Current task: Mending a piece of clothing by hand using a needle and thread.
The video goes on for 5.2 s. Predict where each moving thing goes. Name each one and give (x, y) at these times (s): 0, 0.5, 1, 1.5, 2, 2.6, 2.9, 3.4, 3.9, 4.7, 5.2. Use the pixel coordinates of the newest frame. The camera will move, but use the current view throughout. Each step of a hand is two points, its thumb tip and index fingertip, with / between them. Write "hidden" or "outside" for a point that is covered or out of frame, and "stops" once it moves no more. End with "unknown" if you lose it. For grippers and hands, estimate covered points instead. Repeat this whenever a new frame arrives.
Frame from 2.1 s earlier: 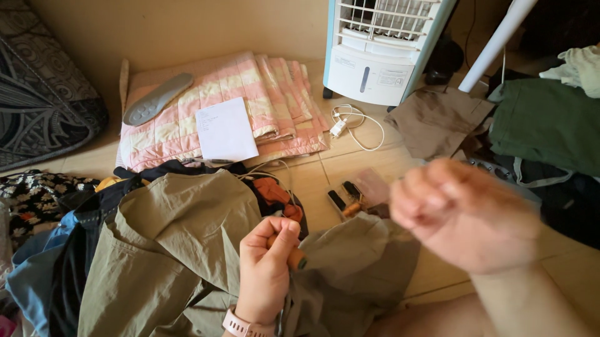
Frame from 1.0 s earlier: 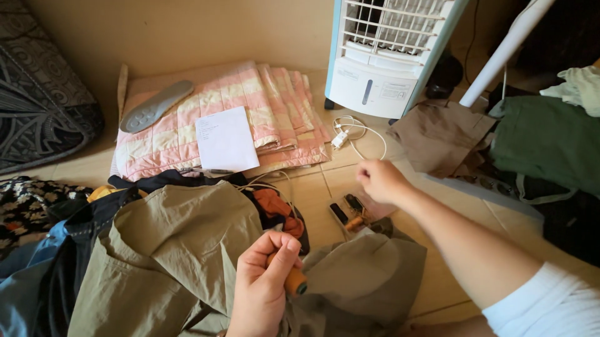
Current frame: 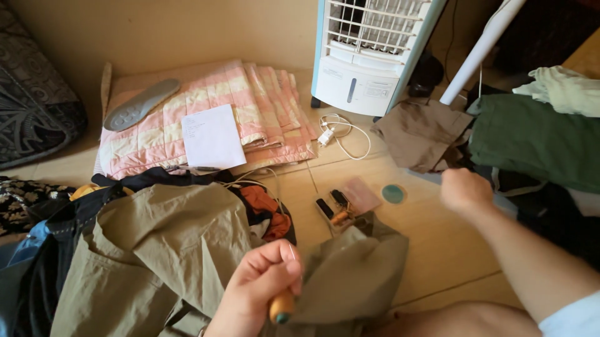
orange thread spool: (281, 306) (272, 305) (274, 302) (275, 302) (276, 304) (275, 303) (275, 300) (274, 300) (275, 299) (276, 283) (268, 281)
left hand: (291, 260)/(290, 273) (291, 269)/(287, 277) (291, 266)/(288, 275) (291, 266)/(288, 275) (291, 268)/(288, 277) (291, 268)/(288, 277) (290, 264)/(286, 271) (290, 263)/(285, 270) (291, 263)/(286, 269) (278, 244)/(283, 252) (268, 245)/(272, 248)
right hand: (452, 186)/(449, 187) (353, 208)/(355, 201) (359, 190)/(360, 194) (361, 178)/(361, 184) (359, 187)/(361, 190) (359, 184)/(358, 186) (359, 183)/(358, 185) (362, 174)/(363, 178) (375, 181)/(378, 180) (369, 177)/(379, 142) unknown

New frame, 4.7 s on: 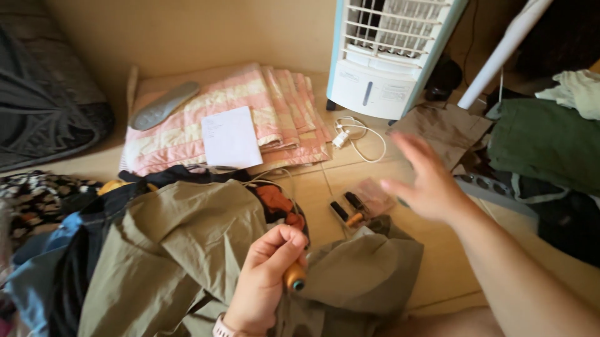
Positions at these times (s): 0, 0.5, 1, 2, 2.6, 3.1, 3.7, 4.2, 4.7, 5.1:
orange thread spool: (294, 276) (287, 274) (284, 276) (275, 258) (304, 269) (311, 272) (310, 251) (319, 224) (320, 230) (328, 238)
left hand: (297, 239)/(301, 246) (287, 239)/(291, 243) (285, 238)/(288, 244) (265, 224)/(273, 227) (296, 232)/(301, 236) (312, 237)/(317, 241) (288, 226)/(293, 228) (277, 233)/(282, 232) (321, 254)/(320, 255) (331, 266)/(328, 267)

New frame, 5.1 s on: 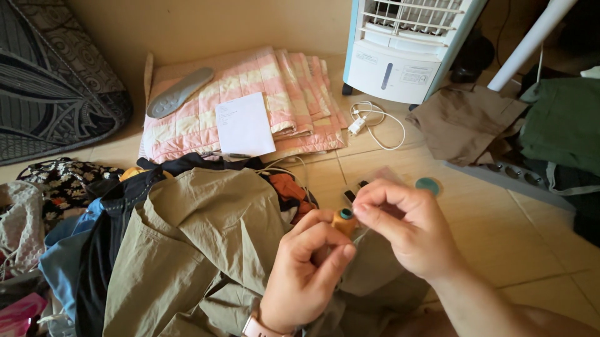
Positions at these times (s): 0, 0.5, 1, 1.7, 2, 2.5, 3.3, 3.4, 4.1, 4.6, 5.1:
orange thread spool: (344, 222) (342, 223) (337, 222) (341, 237) (341, 241) (320, 231) (327, 207) (328, 206) (335, 211) (331, 208) (331, 207)
left hand: (347, 250)/(344, 251) (350, 250)/(346, 252) (341, 248)/(337, 250) (339, 257)/(332, 263) (339, 261)/(332, 266) (321, 245)/(318, 252) (329, 229)/(331, 233) (334, 229)/(336, 231) (345, 239)/(343, 238) (338, 232)/(337, 234) (339, 231)/(338, 234)
right hand: (360, 210)/(358, 214) (355, 217)/(352, 217) (396, 181)/(381, 186) (392, 189)/(381, 195) (386, 196)/(370, 185) (378, 202)/(367, 178) (367, 220)/(360, 183) (366, 223)/(357, 184) (356, 237)/(346, 205) (351, 239)/(351, 234) (351, 235)/(354, 239)

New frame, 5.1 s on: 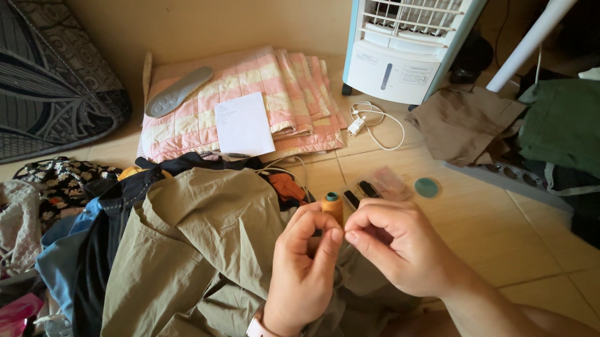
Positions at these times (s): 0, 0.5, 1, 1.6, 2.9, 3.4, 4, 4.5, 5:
orange thread spool: (331, 206) (333, 209) (336, 211) (317, 208) (335, 212) stops
left hand: (339, 230)/(338, 233) (342, 231)/(340, 232) (349, 237)/(346, 235) (340, 229)/(336, 218) (351, 240)/(346, 235) stops
right hand: (351, 234)/(354, 239) (356, 224)/(355, 229) (355, 223)/(356, 228) (357, 221)/(352, 226) (363, 231)/(359, 237) (363, 234)/(360, 239) stops

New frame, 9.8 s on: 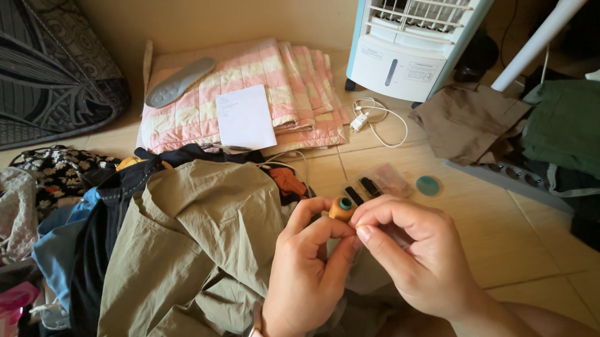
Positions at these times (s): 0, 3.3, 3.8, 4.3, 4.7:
orange thread spool: (341, 209) (385, 263) (384, 263) (369, 244) (351, 231)
left hand: (355, 239)/(350, 234) (400, 308)/(386, 309) (403, 310)/(385, 309) (380, 291)/(369, 289) (364, 269)/(356, 265)

